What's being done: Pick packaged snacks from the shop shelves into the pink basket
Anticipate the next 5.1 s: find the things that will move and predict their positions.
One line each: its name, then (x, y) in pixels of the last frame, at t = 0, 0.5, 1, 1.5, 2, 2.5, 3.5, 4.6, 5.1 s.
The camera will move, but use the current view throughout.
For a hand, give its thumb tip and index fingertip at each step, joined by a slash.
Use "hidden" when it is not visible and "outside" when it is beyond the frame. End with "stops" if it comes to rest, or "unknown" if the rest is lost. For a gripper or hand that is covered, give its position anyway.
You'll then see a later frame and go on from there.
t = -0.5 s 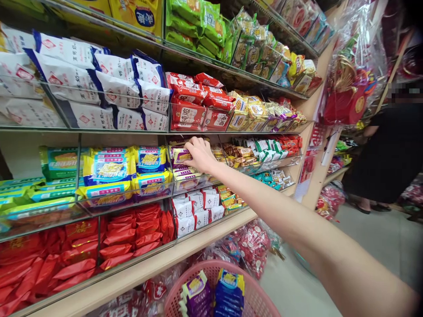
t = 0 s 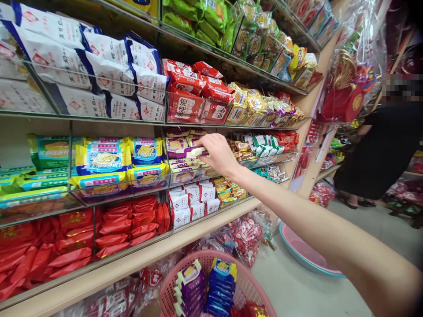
purple and cream cracker packet: (196, 152) (224, 274) (191, 270) (187, 273) (188, 273) (201, 272) (227, 268) stops
right hand: (198, 154)/(197, 149) (231, 277)/(230, 266) (198, 277)/(199, 268) (192, 270)/(193, 266) (196, 293)/(191, 262) unknown

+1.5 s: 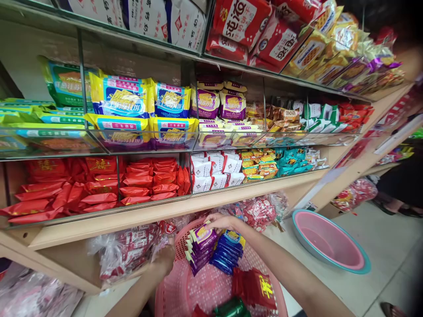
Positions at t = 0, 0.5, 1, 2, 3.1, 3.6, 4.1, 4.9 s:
pink perforated plastic basket: (218, 282) (218, 285) (218, 282) (217, 273) (218, 285) (217, 280) (219, 286) (218, 292)
purple and cream cracker packet: (203, 234) (204, 235) (217, 237) (247, 241) stops
right hand: (203, 230)/(204, 226) (206, 248)/(202, 223) unknown

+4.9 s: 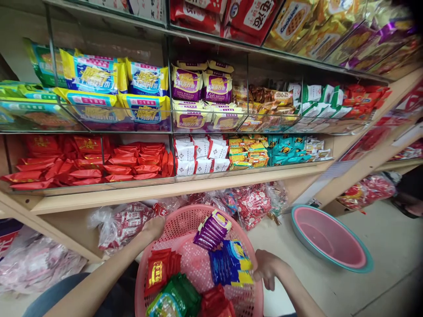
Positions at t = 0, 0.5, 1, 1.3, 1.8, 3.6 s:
pink perforated plastic basket: (198, 269) (199, 255) (197, 250) (195, 246) hidden (197, 264)
white and red snack packet: hidden hidden (216, 148) (216, 148) (216, 149) (192, 245)
left hand: (161, 227)/(163, 224) (164, 221)/(170, 219) (173, 224)/(173, 223) (174, 224)/(174, 221) unknown

